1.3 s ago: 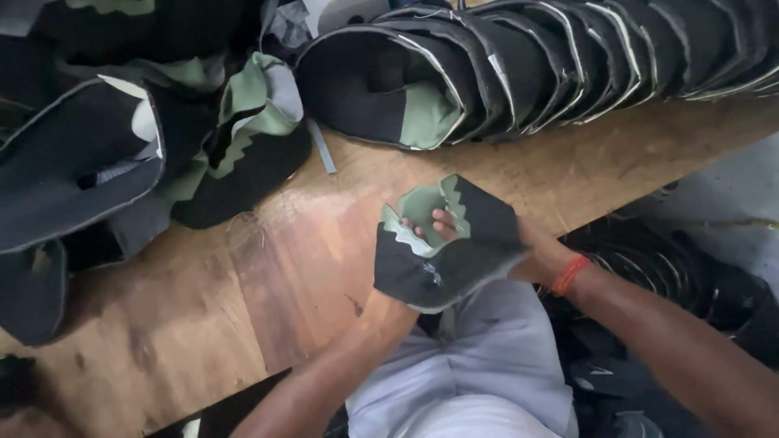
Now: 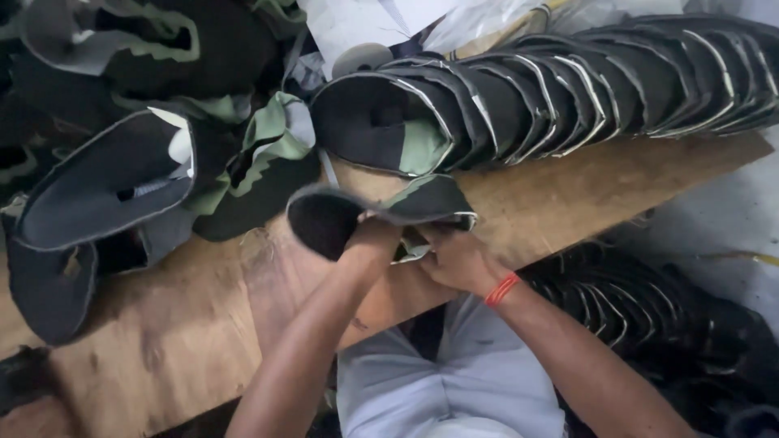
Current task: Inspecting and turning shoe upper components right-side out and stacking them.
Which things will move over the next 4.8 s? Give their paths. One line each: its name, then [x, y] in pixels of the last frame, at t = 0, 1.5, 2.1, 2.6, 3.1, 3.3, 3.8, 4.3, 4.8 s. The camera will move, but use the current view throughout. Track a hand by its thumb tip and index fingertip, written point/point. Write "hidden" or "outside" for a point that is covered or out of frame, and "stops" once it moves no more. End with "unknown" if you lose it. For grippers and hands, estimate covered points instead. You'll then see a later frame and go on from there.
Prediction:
black shoe upper with green trim: [383, 213] [364, 238] [371, 244] [370, 242] [371, 251] [373, 250] [368, 250] [376, 226] [375, 222]
left hand: [384, 240]/[391, 217] [388, 233]/[389, 221] [381, 251]/[380, 231] [385, 254]/[385, 247] [392, 248]/[391, 235] [395, 253]/[388, 232] [383, 252]/[382, 236] [393, 227]/[396, 214] [393, 226]/[402, 208]
right hand: [421, 254]/[412, 220] [434, 241]/[436, 238] [435, 241]/[426, 232] [430, 240]/[423, 230] [424, 246]/[418, 233] [420, 241]/[414, 224] [427, 253]/[419, 244] [432, 239]/[440, 239] [425, 245]/[437, 244]

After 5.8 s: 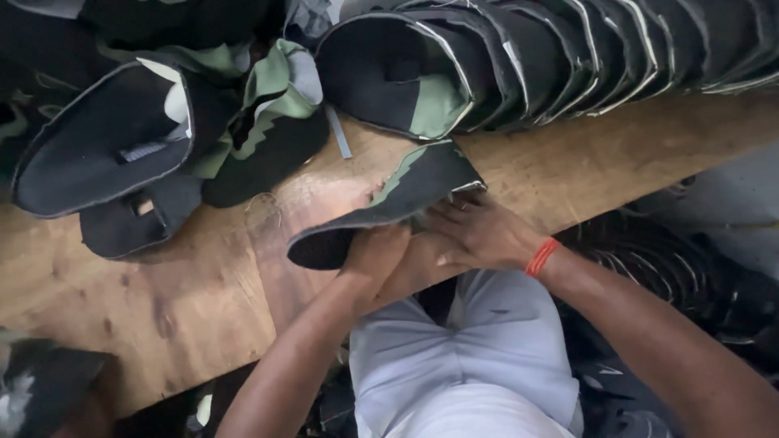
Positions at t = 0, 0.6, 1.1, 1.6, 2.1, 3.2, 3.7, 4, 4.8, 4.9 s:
black shoe upper with green trim: [393, 203] [403, 195] [410, 197] [380, 213] [429, 197] [475, 191] [473, 194] [473, 195] [470, 208] [472, 210]
left hand: [399, 223]/[399, 196] [410, 240]/[416, 215] [451, 258]/[443, 237] [440, 249]/[444, 222] [405, 208]/[398, 182] [426, 212]/[429, 193] [425, 224]/[426, 208] [418, 234]/[425, 213] [448, 266]/[431, 213] [463, 267]/[442, 213]
right hand: [441, 260]/[430, 214] [434, 219]/[441, 211] [434, 200]/[432, 195] [448, 179]/[436, 153] [419, 222]/[401, 204] [448, 184]/[442, 162] [444, 189]/[438, 170] [455, 195]/[444, 174] [467, 235]/[450, 208] [482, 253]/[450, 242]

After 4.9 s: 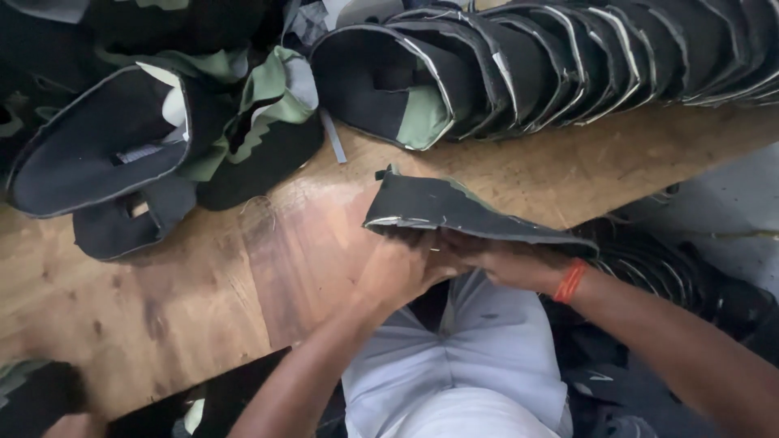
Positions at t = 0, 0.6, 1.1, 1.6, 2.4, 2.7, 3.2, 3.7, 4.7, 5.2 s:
black shoe upper with green trim: [463, 215] [467, 220] [491, 208] [400, 216] [407, 97] [411, 92] [400, 86] [412, 92] stops
stack of nested shoe uppers: [545, 66] [545, 66] [545, 66] [545, 66] [625, 60] [620, 55] [609, 36] [602, 53] stops
black shoe upper with green trim: hidden hidden hidden hidden outside outside outside outside [446, 261] [361, 218]
left hand: [455, 272]/[434, 219] [455, 301]/[442, 276] [468, 289]/[459, 249] [385, 138]/[400, 136] [512, 122]/[507, 104] [513, 122]/[517, 106] [491, 103]/[489, 89] outside [438, 345]/[435, 288] [344, 265]/[348, 237]
right hand: [473, 258]/[442, 248] [434, 252]/[419, 232] [465, 229]/[448, 183] [442, 227]/[445, 201] [683, 86]/[744, 95] [687, 60]/[749, 62] [529, 184]/[533, 174] [534, 182]/[538, 172] [493, 239]/[480, 223] [530, 251]/[541, 193]

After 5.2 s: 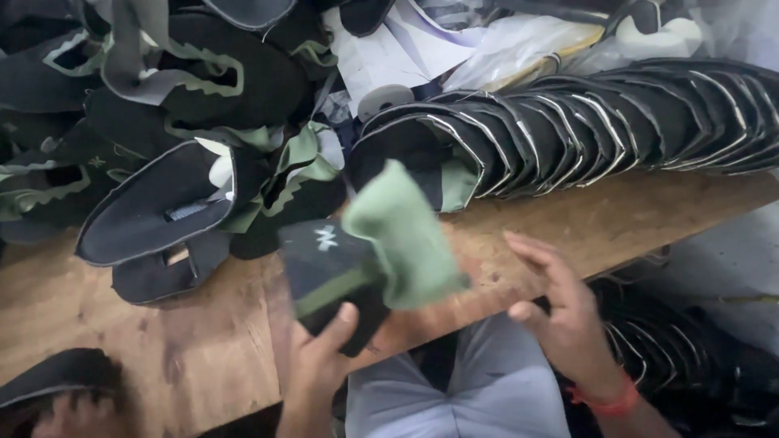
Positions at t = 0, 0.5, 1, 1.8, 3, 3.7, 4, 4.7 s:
black shoe upper with green trim: [363, 265] [269, 242] [426, 229] [426, 238] [435, 230] [429, 242] [457, 240] [419, 256]
left hand: [348, 308]/[352, 283] [377, 287]/[369, 252] [410, 281]/[411, 250] [434, 282]/[426, 253] [438, 265]/[434, 254] [435, 277]/[430, 266] [420, 266]/[420, 254] [414, 307]/[429, 286]
right hand: [503, 293]/[511, 244] [458, 271]/[459, 259] [445, 262]/[431, 239] [437, 281]/[434, 254] [429, 246]/[420, 252] [433, 266]/[426, 249] [435, 290]/[429, 269] [432, 277]/[413, 249]

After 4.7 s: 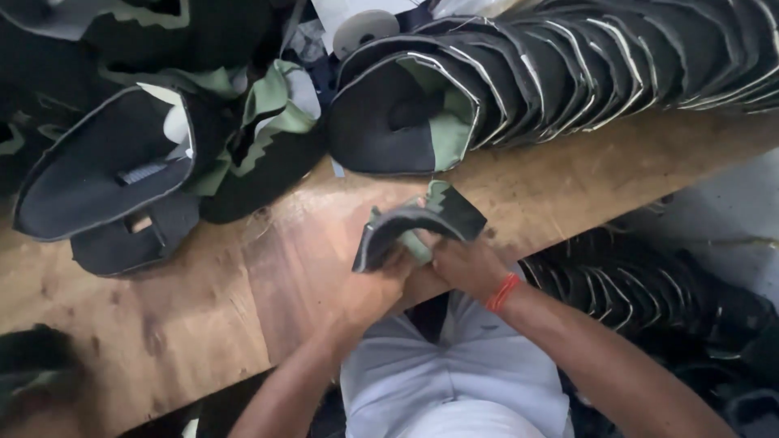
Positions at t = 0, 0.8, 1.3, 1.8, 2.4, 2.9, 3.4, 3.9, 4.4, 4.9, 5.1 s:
black shoe upper with green trim: [417, 226] [415, 195] [421, 209] [429, 218] [427, 215] [442, 206] [375, 217] [389, 224] [409, 213] stops
left hand: [409, 278]/[426, 256] [419, 228]/[424, 202] [405, 243]/[414, 223] [411, 265]/[449, 240] [405, 289]/[404, 279] [449, 294]/[452, 289] [393, 241]/[399, 221] [408, 255]/[407, 245] [427, 218]/[426, 213] [426, 210]/[425, 201] [423, 219]/[424, 199]
right hand: [429, 247]/[410, 217] [442, 233]/[431, 212] [444, 244]/[425, 216] [452, 258]/[434, 218] [430, 249]/[417, 230] [401, 269]/[394, 224] [423, 224]/[419, 213] [427, 226]/[415, 211] [453, 223]/[449, 214] [444, 226]/[439, 211] [446, 238]/[444, 230]

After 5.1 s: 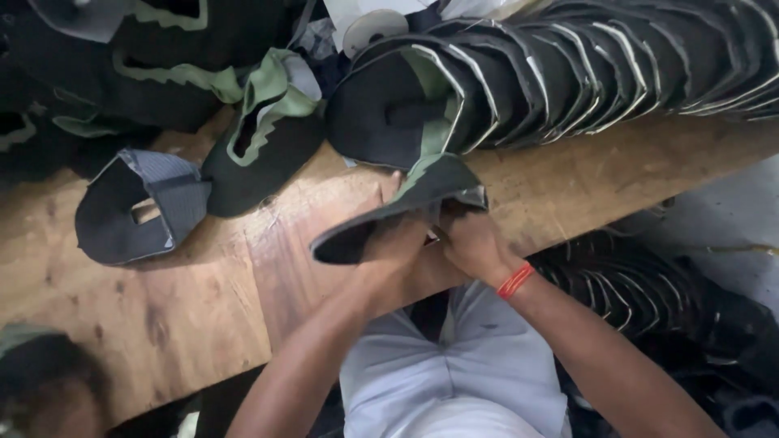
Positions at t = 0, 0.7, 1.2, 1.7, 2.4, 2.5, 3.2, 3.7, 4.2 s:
black shoe upper with green trim: [405, 207] [385, 208] [386, 217] [396, 232] [398, 231] [406, 230] [392, 229] [415, 231] [452, 205]
left hand: [423, 217]/[424, 197] [410, 204]/[406, 182] [396, 228]/[405, 203] [397, 237]/[401, 208] [403, 267]/[403, 242] [410, 273]/[413, 242] [452, 273]/[444, 240] [415, 243]/[407, 222] [412, 224]/[415, 202]
right hand: [445, 236]/[443, 228] [441, 211]/[441, 213] [434, 242]/[432, 232] [434, 259]/[429, 242] [432, 251]/[422, 234] [428, 254]/[430, 246] [445, 226]/[439, 193] [418, 294]/[412, 287] [429, 215]/[419, 197]

